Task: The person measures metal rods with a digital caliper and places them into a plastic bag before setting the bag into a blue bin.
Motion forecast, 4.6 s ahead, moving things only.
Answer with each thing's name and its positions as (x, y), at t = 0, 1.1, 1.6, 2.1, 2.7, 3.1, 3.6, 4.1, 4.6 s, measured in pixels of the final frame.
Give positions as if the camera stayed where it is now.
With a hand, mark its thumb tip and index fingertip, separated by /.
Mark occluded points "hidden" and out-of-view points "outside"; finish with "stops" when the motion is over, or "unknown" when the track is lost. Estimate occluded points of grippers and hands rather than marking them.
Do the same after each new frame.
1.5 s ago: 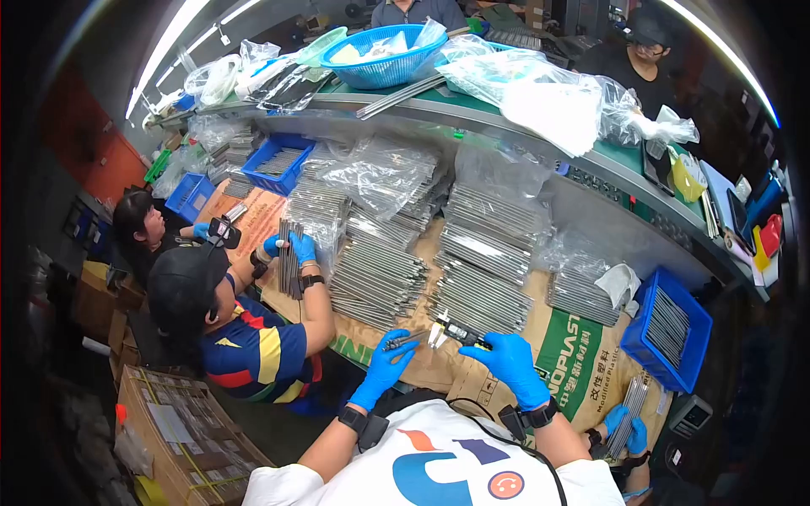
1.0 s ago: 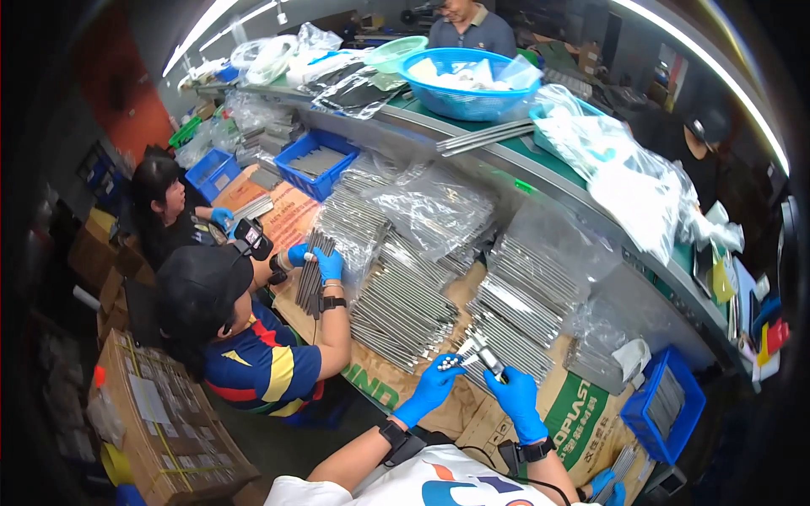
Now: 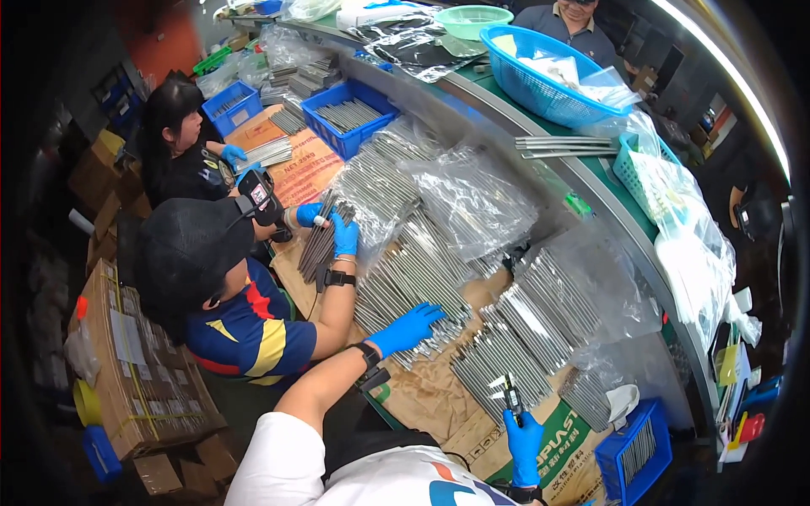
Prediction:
digital caliper: (513, 397) (522, 451) (523, 450) (506, 424) (491, 399) (482, 395) (482, 401) (491, 407) (484, 390)
small bundle of metal rods: hidden (467, 392) (456, 403) (428, 381) (433, 390) (436, 390) (435, 395) (420, 404) (433, 401)
left hand: (426, 335)/(439, 323) (470, 395)/(479, 390) (453, 405)/(463, 401) (446, 386)/(445, 371) (446, 393)/(456, 384) (446, 395)/(452, 383) (447, 401)/(450, 388) (435, 409)/(445, 392) (444, 407)/(451, 389)
right hand: (507, 413)/(515, 424) (512, 463)/(516, 471) (511, 462)/(515, 468) (497, 440)/(506, 442) (484, 420)/(494, 424) (477, 417)/(488, 416) (476, 423)/(492, 426) (486, 432)/(502, 432) (474, 411)/(491, 411)

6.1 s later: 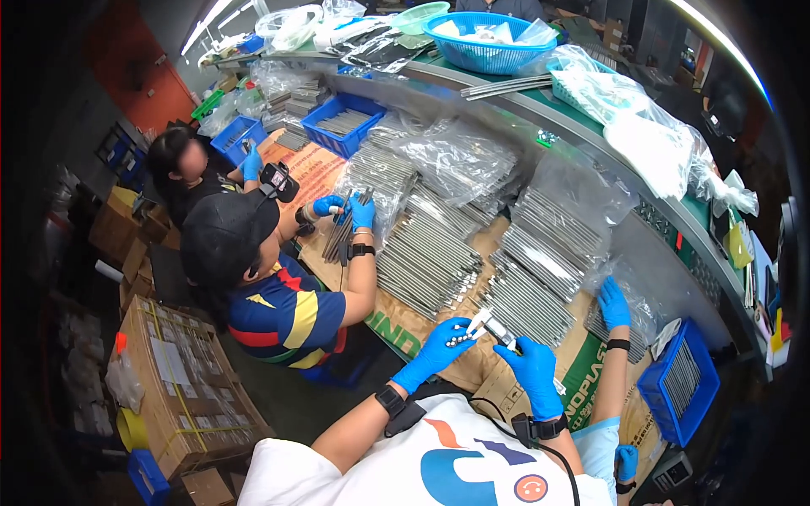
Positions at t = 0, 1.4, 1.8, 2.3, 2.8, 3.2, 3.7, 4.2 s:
digital caliper: (496, 330) (502, 316) (498, 331) (497, 333) (503, 334) (501, 312) (484, 305) (489, 332)
small bundle of metal rods: (461, 339) (458, 332) (461, 337) (460, 338) (446, 342) (442, 339) (452, 332) (455, 336)
left hand: (473, 342)/(473, 323) (469, 339)/(469, 316) (475, 341)/(474, 320) (473, 342)/(472, 318) (461, 348)/(465, 318) (454, 347)/(453, 312) (464, 339)/(462, 309) (469, 341)/(465, 319)
right hand: (497, 349)/(518, 353) (498, 334)/(516, 337) (495, 351)/(517, 357) (494, 352)/(515, 358) (501, 353)/(521, 356) (500, 329)/(521, 334) (482, 329)/(503, 329) (488, 352)/(505, 351)

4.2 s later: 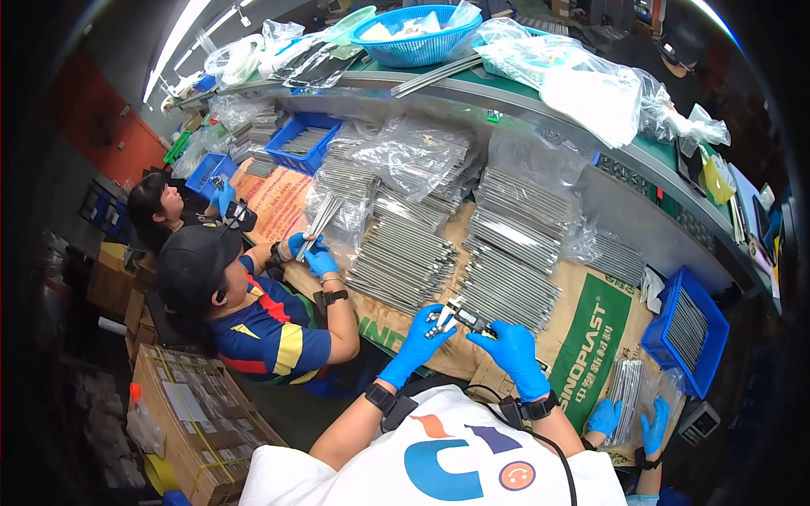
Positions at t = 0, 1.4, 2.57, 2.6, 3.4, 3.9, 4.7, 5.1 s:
left hand: (452, 330)/(445, 310) (453, 336)/(444, 311) (444, 343)/(440, 313) (444, 342)/(441, 312) (453, 338)/(442, 309) (444, 351)/(446, 320) (449, 330)/(439, 297) (455, 340)/(444, 303)
right hand: (469, 338)/(488, 334) (469, 340)/(488, 338) (464, 324)/(490, 323) (461, 323)/(487, 322) (465, 349)/(489, 350) (482, 340)/(508, 342) (463, 342)/(485, 340) (464, 352)/(489, 352)

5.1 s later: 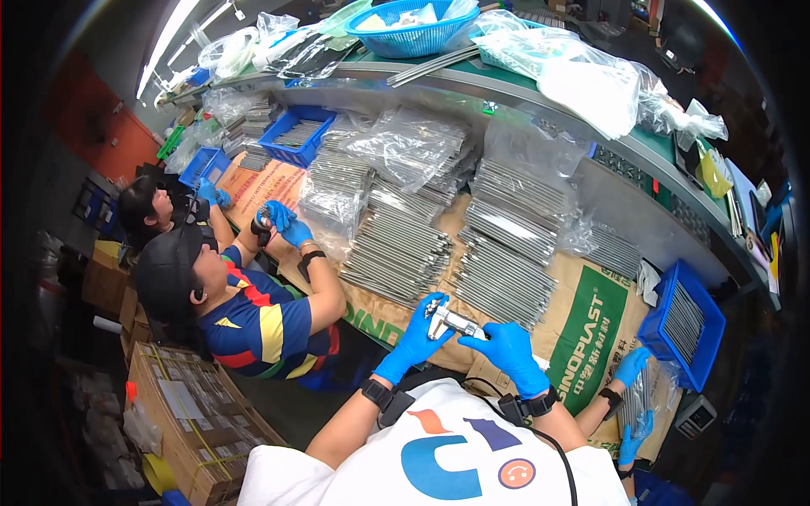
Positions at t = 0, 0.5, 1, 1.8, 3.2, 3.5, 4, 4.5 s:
digital caliper: (459, 324) (477, 313) (469, 284) (517, 300) (551, 369) (556, 363) (520, 332) (481, 308)
small bundle of metal rods: (434, 316) (425, 316) (438, 303) (407, 269) hidden hidden hidden hidden
small bundle of metal rods: hidden hidden hidden hidden (482, 324) (481, 325) (429, 325) (437, 316)
left hand: (452, 331)/(440, 294) (444, 336)/(445, 309) (450, 310)/(453, 303) (429, 263)/(434, 261) (485, 326)/(493, 321) (477, 329)/(490, 322) (441, 322)/(442, 310) (447, 320)/(452, 309)
right hand: (461, 343)/(486, 343) (479, 334)/(505, 334) (467, 298)/(489, 303) (514, 315)/(532, 321) (544, 382)/(554, 390) (545, 377)/(556, 384) (516, 349)/(530, 353) (482, 327)/(500, 329)

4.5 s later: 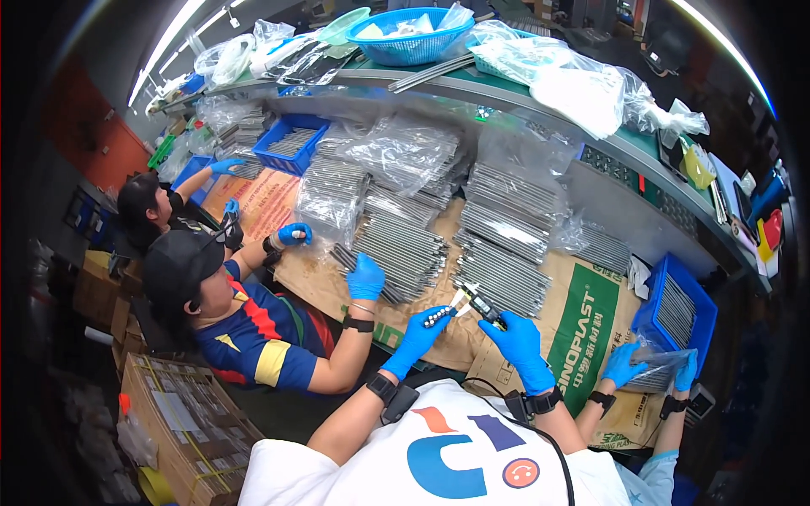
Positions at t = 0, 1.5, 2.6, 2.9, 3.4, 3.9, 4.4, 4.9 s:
digital caliper: (481, 306) (477, 292) (470, 311) (476, 305) (463, 293) (463, 310) (474, 309) (458, 289)
small bundle of metal rods: (438, 316) (417, 333) (433, 328) (422, 332) (429, 319) (429, 324) (421, 329) (425, 316)
left hand: (448, 319)/(452, 309) (431, 330)/(434, 315) (443, 330)/(443, 310) (438, 333)/(440, 313) (444, 323)/(443, 302) (447, 326)/(440, 305) (436, 333)/(431, 303) (439, 322)/(434, 298)
right hand: (482, 324)/(499, 326) (479, 311)/(501, 313) (471, 329)/(493, 330) (479, 326)/(502, 325) (463, 311)/(485, 312) (465, 329)/(487, 330) (476, 329)/(499, 329) (457, 310)/(480, 309)

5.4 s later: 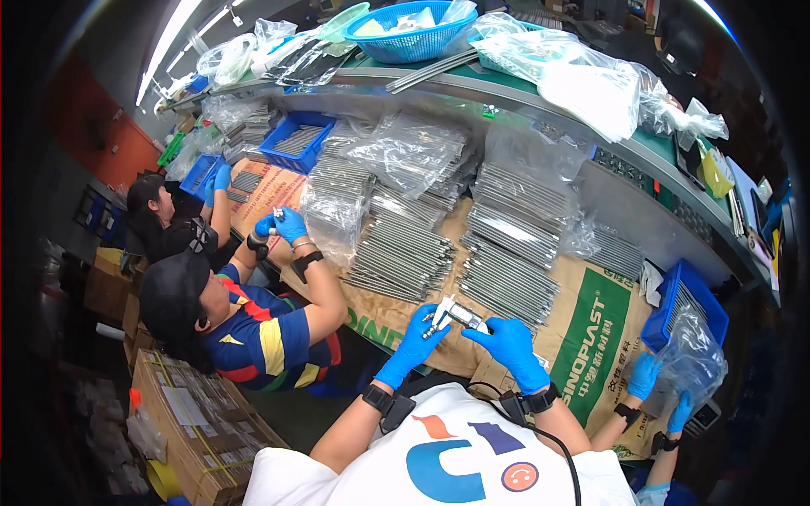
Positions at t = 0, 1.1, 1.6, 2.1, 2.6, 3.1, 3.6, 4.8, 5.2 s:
digital caliper: (463, 315) (471, 296) (464, 320) (466, 326) (464, 323) (470, 324) (479, 296) (464, 323) (482, 296)
left hand: (449, 329)/(440, 308) (451, 323)/(449, 299) (452, 329)/(441, 303) (452, 339)/(442, 312) (447, 334)/(439, 309) (450, 340)/(442, 312) (435, 342)/(433, 312) (447, 337)/(440, 307) (438, 337)/(442, 313)
right hand: (465, 335)/(488, 337) (468, 315)/(487, 315) (466, 341)/(488, 340) (469, 346)/(492, 347) (466, 343)/(488, 341) (471, 344)/(496, 345) (479, 318)/(505, 320) (466, 344)/(491, 343) (483, 317)/(511, 318)

